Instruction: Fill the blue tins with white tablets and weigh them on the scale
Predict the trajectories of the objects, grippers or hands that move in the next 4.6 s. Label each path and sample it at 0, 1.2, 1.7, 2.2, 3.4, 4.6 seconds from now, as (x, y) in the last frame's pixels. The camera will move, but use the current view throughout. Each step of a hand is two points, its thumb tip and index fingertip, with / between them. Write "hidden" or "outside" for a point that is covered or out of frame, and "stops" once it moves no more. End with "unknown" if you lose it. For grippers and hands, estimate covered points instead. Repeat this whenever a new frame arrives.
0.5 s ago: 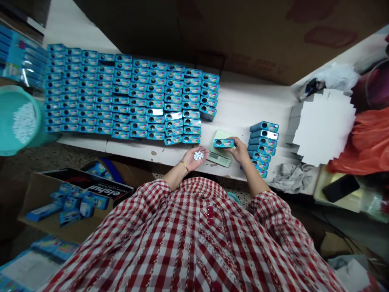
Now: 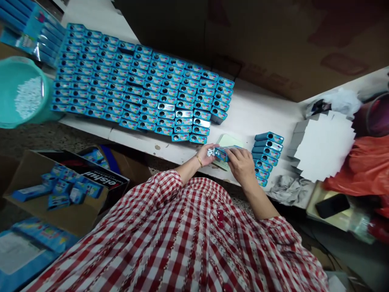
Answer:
blue tin: (222, 154) (231, 150) (231, 150) (231, 150) (231, 150) (229, 137)
handful of white tablets: (211, 152) hidden (200, 158) (208, 159) (207, 156) (187, 158)

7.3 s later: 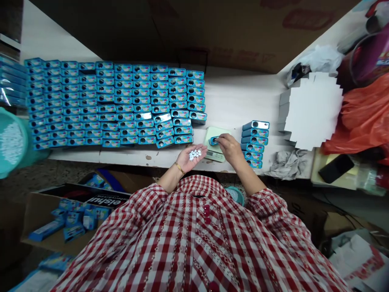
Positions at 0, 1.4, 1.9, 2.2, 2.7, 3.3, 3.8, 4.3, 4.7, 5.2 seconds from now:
handful of white tablets: (195, 154) (196, 154) (186, 169) (186, 171) (197, 151) (188, 168) (198, 155) (194, 159) hidden hidden
left hand: (196, 147)/(202, 144) (197, 146)/(204, 144) (190, 159)/(199, 156) (190, 161)/(195, 159) (198, 144)/(205, 141) (190, 157)/(199, 156) (194, 148)/(204, 147) (190, 151)/(199, 150) (190, 157)/(202, 157) (194, 143)/(205, 144)
right hand: (220, 142)/(214, 140) (214, 142)/(211, 140) (191, 171)/(186, 166) (192, 170)/(188, 169) (215, 144)/(211, 141) (192, 170)/(188, 169) (214, 144)/(211, 144) (216, 145)/(212, 143) (192, 172)/(188, 171) (209, 151)/(205, 151)

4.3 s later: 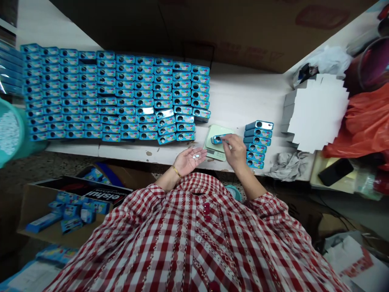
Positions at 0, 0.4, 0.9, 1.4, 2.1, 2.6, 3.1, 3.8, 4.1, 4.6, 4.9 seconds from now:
handful of white tablets: hidden hidden hidden hidden hidden hidden hidden outside (120, 137) (196, 158) (192, 164)
left hand: (193, 148)/(202, 148) (192, 155)/(204, 155) (197, 140)/(209, 142) (189, 142)/(194, 141) (63, 138)/(66, 135) (13, 131)/(15, 130) (15, 122)/(12, 126) outside (121, 128)/(118, 131) (196, 146)/(198, 152) (194, 154)/(195, 157)
right hand: (220, 143)/(215, 142) (194, 170)/(190, 168) (212, 149)/(208, 149) (226, 142)/(219, 141) (169, 136)/(164, 134) (114, 141)/(117, 140) (101, 140)/(106, 141) (85, 145)/(84, 144) (130, 133)/(132, 130) (204, 149)/(200, 153) (218, 163)/(213, 163)

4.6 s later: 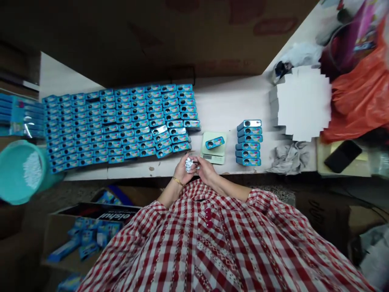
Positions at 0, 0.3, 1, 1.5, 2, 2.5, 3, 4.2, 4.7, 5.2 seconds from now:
blue tin: (215, 143) (215, 143) (215, 143) (215, 143) (215, 143) (215, 143) (215, 143) (198, 90) stops
blue tin: (251, 124) (251, 124) (251, 124) (251, 124) (251, 124) (251, 124) (251, 124) hidden (247, 123) (240, 122)
handful of white tablets: (190, 165) (188, 171) (190, 172) (195, 173) (197, 164) (191, 169) (177, 173) (167, 181) (173, 168) (178, 173)
left hand: (189, 154)/(191, 159) (189, 162)/(190, 164) (190, 165)/(192, 164) (197, 165)/(200, 163) (196, 158)/(200, 157) (189, 163)/(192, 161) (176, 167)/(178, 163) (164, 176)/(165, 173) (171, 164)/(173, 160) (176, 168)/(178, 165)
right hand: (196, 155)/(193, 160) (214, 167)/(209, 167) (202, 167)/(195, 163) (200, 177)/(196, 177) (211, 149)/(206, 147) (214, 142)/(210, 142) (223, 143)/(223, 135) (203, 90)/(200, 83) (247, 126)/(247, 118) (244, 120)/(242, 119)

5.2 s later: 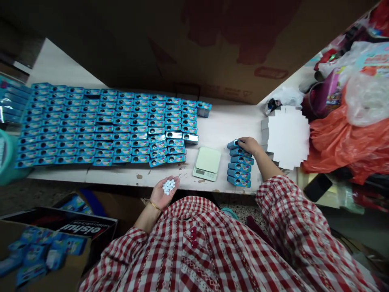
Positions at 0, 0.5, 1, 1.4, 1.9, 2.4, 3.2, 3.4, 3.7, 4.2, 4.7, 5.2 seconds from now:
blue tin: (235, 144) (204, 160) (208, 162) stops
handful of white tablets: (169, 186) (171, 187) (172, 187) (172, 188) (183, 183) (191, 174) (185, 172) (181, 175) (174, 179) (169, 183) (178, 182) (186, 192)
left hand: (168, 180)/(171, 177) (170, 180)/(174, 178) (171, 180)/(175, 176) (170, 181)/(174, 177) (183, 174)/(188, 171) (191, 167)/(195, 165) (185, 165)/(190, 162) (180, 168)/(185, 164) (172, 173)/(177, 167) (168, 177)/(172, 171) (176, 175)/(181, 170) (188, 185)/(194, 180)
right hand: (239, 142)/(237, 140) (208, 158)/(205, 157) (219, 163)/(215, 161) (218, 166)/(216, 156) (189, 184)/(183, 176) (200, 168)/(194, 166) (214, 162)/(210, 158) (211, 161)/(207, 160) (225, 151)/(221, 149) (216, 157)/(214, 158) (218, 153)/(214, 152) (194, 191)/(187, 189)

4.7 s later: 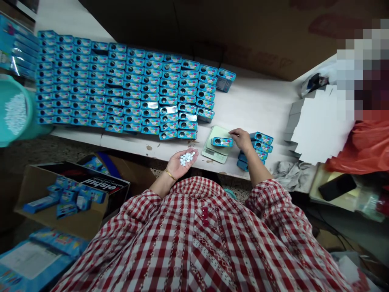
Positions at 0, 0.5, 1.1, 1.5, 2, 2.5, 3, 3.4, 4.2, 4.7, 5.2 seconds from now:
blue tin: (222, 142) (222, 142) (222, 142) (222, 142) (222, 142) (222, 142) (218, 142) (227, 110) (227, 84) stops
blue tin: (263, 138) (263, 138) (263, 138) (263, 138) (263, 138) (263, 138) (263, 138) (263, 138) (256, 135) (219, 142) (224, 142)
handful of white tablets: (187, 158) (195, 169) (196, 166) (183, 163) (178, 163) (182, 161) (185, 158) (177, 156) (183, 155) (186, 160) (185, 167)
left hand: (186, 152)/(192, 147) (197, 163)/(204, 159) (198, 161)/(204, 159) (184, 158)/(190, 154) (178, 157)/(184, 154) (183, 156)/(190, 151) (186, 153)/(191, 150) (178, 151)/(182, 146) (185, 150)/(190, 145) (187, 154)/(192, 150) (189, 159)/(198, 156)
right hand: (233, 135)/(229, 133) (203, 170)/(196, 167) (220, 145)/(217, 143) (238, 140)/(234, 137) (234, 138)/(229, 137) (227, 141)/(224, 140) (217, 142)/(216, 140) (229, 118)/(228, 107) (263, 135)/(260, 133) (221, 140)/(220, 138) (192, 170)/(187, 166)

